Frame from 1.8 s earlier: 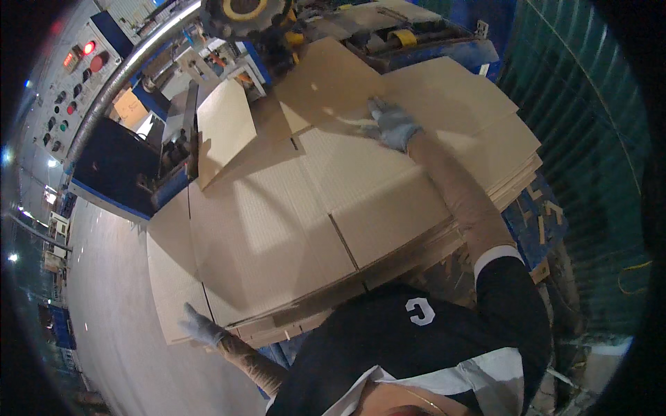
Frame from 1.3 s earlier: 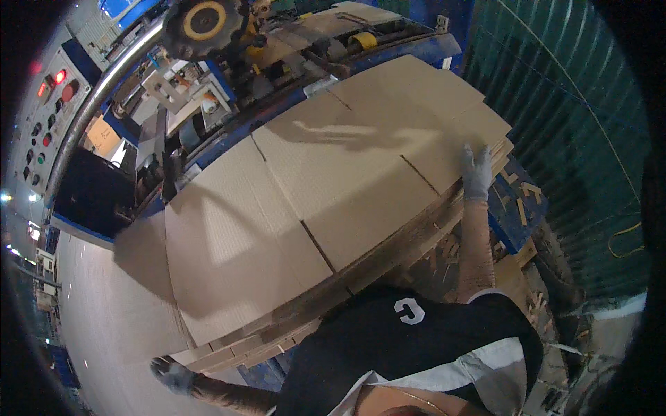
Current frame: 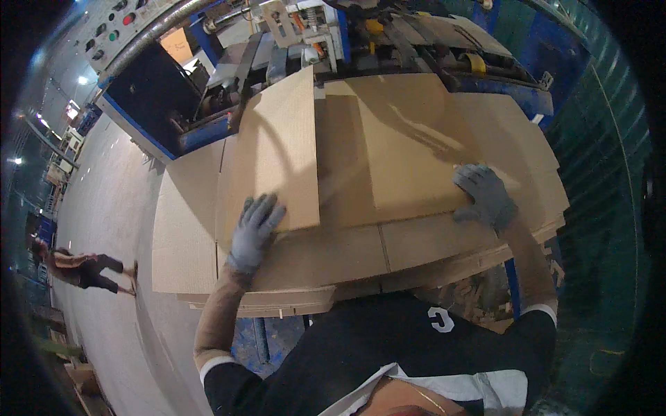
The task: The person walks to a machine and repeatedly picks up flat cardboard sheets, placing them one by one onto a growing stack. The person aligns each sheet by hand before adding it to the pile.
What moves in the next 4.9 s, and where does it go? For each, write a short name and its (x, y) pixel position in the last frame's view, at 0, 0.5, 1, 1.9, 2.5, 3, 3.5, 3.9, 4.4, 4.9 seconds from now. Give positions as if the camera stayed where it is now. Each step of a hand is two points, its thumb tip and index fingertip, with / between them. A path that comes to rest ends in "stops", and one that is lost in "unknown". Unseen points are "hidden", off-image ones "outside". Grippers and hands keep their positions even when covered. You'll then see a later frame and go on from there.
slotted brown cardboard sheet: (349, 151) (326, 77) hidden hidden hidden hidden hidden hidden hidden hidden
slotted brown cardboard sheet: (364, 244) (364, 244) (316, 197) (366, 192) (345, 132) (336, 69) hidden hidden hidden hidden
slotted brown cardboard sheet: hidden hidden hidden (193, 220) (193, 220) (193, 220) (344, 187) (363, 187) (359, 193) (354, 165)
left hand: (276, 230)/(284, 206) (228, 196)/(192, 191) (191, 264)/(177, 275) (285, 270)/(298, 248) (284, 204)/(284, 176) (201, 233)/(171, 246) (169, 274)/(168, 272) (166, 275)/(166, 269) (267, 281)/(283, 262) (264, 256)/(273, 233)
right hand: (457, 213)/(458, 178) (496, 165)/(504, 148) (554, 199)/(557, 189) (456, 267)/(443, 252) (433, 196)/(431, 164) (527, 191)/(539, 179) (573, 189)/(575, 180) (565, 194)/(568, 177) (427, 269)/(414, 257) (448, 232)/(450, 191)

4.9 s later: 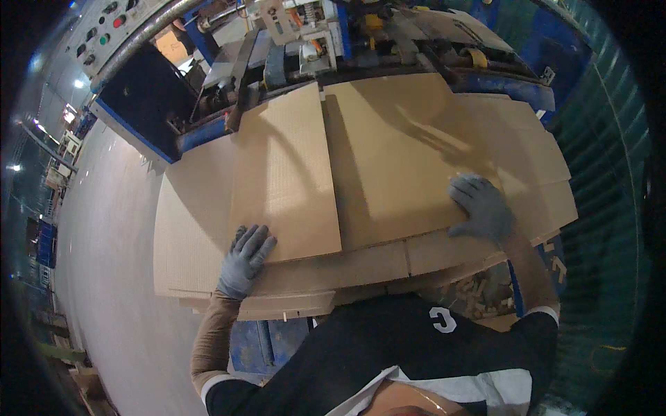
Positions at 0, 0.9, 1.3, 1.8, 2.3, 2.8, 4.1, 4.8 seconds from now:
slotted brown cardboard sheet: (356, 164) (357, 155) (355, 151) (340, 96) hidden hidden hidden hidden
slotted brown cardboard sheet: (359, 263) (359, 263) (359, 263) (359, 263) (392, 191) (363, 189) (353, 144) (365, 53)
slotted brown cardboard sheet: hidden hidden hidden hidden hidden hidden (354, 242) (391, 183)
left hand: (266, 260)/(275, 237) (236, 162)/(234, 167) (307, 248)/(289, 207) (279, 138)/(271, 116) (186, 276)/(181, 280) (169, 290)/(176, 284) (282, 223)/(286, 195) (175, 267)/(171, 286)
right hand: (453, 233)/(454, 191) (466, 124)/(473, 116) (472, 217)/(479, 169) (441, 141)/(448, 115) (562, 207)/(570, 206) (582, 188)/(578, 180) (426, 211)/(429, 175) (531, 208)/(545, 204)

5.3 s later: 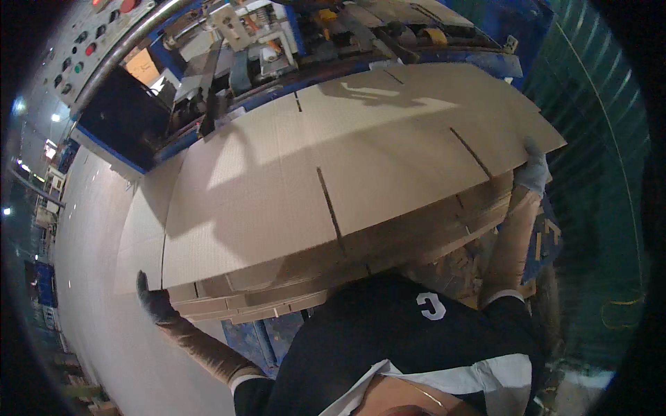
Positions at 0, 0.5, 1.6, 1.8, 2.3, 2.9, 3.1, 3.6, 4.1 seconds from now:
slotted brown cardboard sheet: (323, 161) (336, 183) (296, 62) hidden hidden hidden hidden hidden hidden
slotted brown cardboard sheet: hidden (182, 230) (182, 230) (326, 181) (324, 175) (335, 183) (333, 173) stops
left hand: (144, 285)/(143, 273) (264, 277)/(271, 253) (190, 224)/(161, 239) (168, 276)/(165, 296) (153, 280)/(150, 286) (234, 273)/(229, 253) (270, 265)/(280, 242) (209, 188)/(214, 200) (223, 183)/(213, 181)
right hand: (539, 140)/(539, 133) (440, 244)/(431, 232) (488, 151)/(496, 139) (521, 177)/(524, 171) (527, 149)/(530, 138) (458, 228)/(445, 216) (445, 233)/(429, 222) (455, 125)/(456, 122) (407, 128)/(406, 117)

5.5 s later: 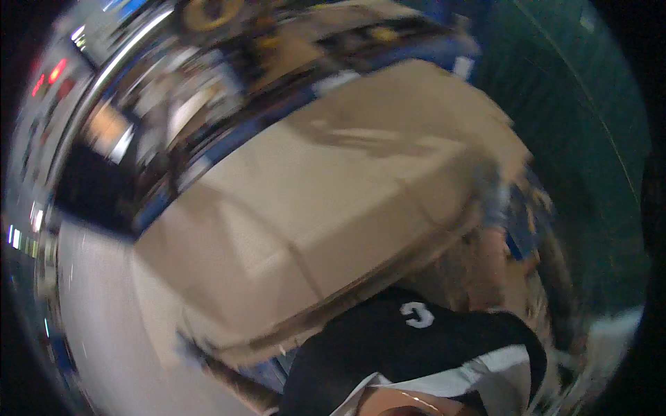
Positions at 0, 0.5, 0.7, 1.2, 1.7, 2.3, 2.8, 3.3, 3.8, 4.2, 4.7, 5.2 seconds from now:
slotted brown cardboard sheet: (317, 198) (253, 235) (254, 221) (320, 212) (292, 191) (266, 121) hidden hidden hidden hidden hidden hidden
slotted brown cardboard sheet: hidden hidden hidden (172, 308) (172, 308) (172, 308) (327, 204) (294, 221) (285, 228) (282, 244) (286, 210) (259, 133)
left hand: (174, 329)/(172, 341) (167, 343)/(169, 344) (163, 335)/(158, 331) (263, 328)/(261, 305) (249, 302)/(250, 277) (208, 199)/(197, 182) (167, 333)/(167, 347) (162, 340)/(168, 351) (157, 350)/(156, 343) (204, 346)/(191, 332) (266, 300)/(266, 278) (215, 199)/(207, 179)
right hand: (478, 174)/(490, 162) (487, 112)/(481, 104) (509, 110)/(496, 103) (427, 265)/(411, 257) (407, 222)/(394, 189) (339, 141)/(339, 121) (494, 158)/(506, 151) (492, 142)/(495, 135) (501, 149)/(510, 136) (460, 239)/(458, 221) (409, 241)/(398, 217) (346, 150)/(342, 121)

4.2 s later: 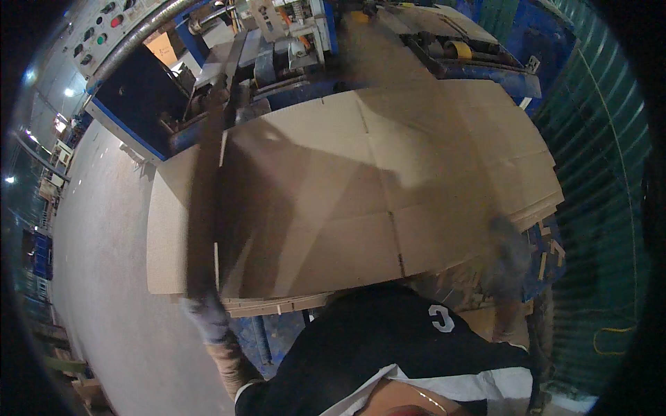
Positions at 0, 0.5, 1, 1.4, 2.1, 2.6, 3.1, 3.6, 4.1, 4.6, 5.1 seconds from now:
slotted brown cardboard sheet: (349, 187) (348, 164) (331, 93) (343, 43) hidden hidden hidden hidden hidden hidden hidden
slotted brown cardboard sheet: (169, 229) (169, 229) (169, 229) (392, 156) (355, 174) (361, 176) (355, 123) (374, 66) hidden hidden hidden
slotted brown cardboard sheet: hidden hidden hidden hidden hidden (193, 217) (193, 217) (193, 217) (366, 172) (344, 170) (358, 192)
left hand: (207, 280)/(198, 261) (290, 251)/(298, 228) (268, 139)/(267, 117) (173, 247)/(162, 269) (158, 272)/(152, 264) (273, 265)/(285, 241) (269, 210)/(272, 181) (247, 155)/(224, 141) (164, 274)/(157, 281) (125, 257)/(120, 246) (220, 287)/(215, 268)
right hand: (492, 242)/(495, 224) (442, 235)/(439, 209) (407, 136)/(410, 109) (520, 187)/(535, 187) (560, 154)/(558, 145) (443, 252)/(431, 240) (424, 193)/(420, 161) (411, 124)/(411, 108) (526, 178)/(532, 172) (527, 184)/(538, 178) (480, 249)/(480, 235)

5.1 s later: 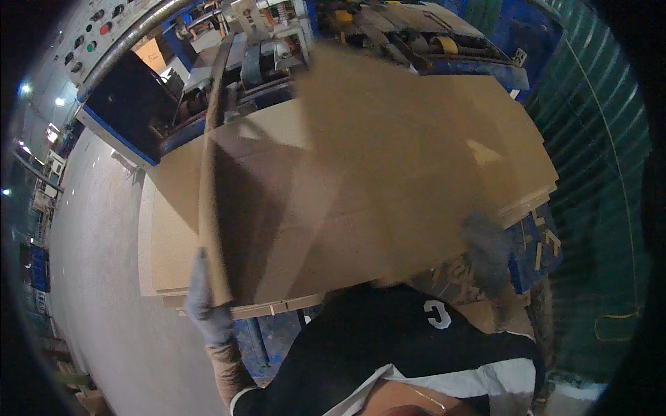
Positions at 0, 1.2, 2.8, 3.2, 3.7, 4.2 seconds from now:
slotted brown cardboard sheet: (343, 187) (309, 65) hidden hidden hidden hidden
slotted brown cardboard sheet: (175, 218) (175, 218) (188, 163) (359, 193) (354, 182) (335, 156)
left hand: (212, 288)/(208, 270) (227, 183)/(194, 171) (141, 277)/(163, 237) (162, 280)/(153, 267) (235, 269)/(232, 244) (258, 240)/(266, 213)
right hand: (472, 240)/(470, 226) (459, 142)/(463, 126) (558, 140)/(558, 130) (529, 232)/(538, 228) (461, 250)/(454, 236) (429, 211)/(425, 179)

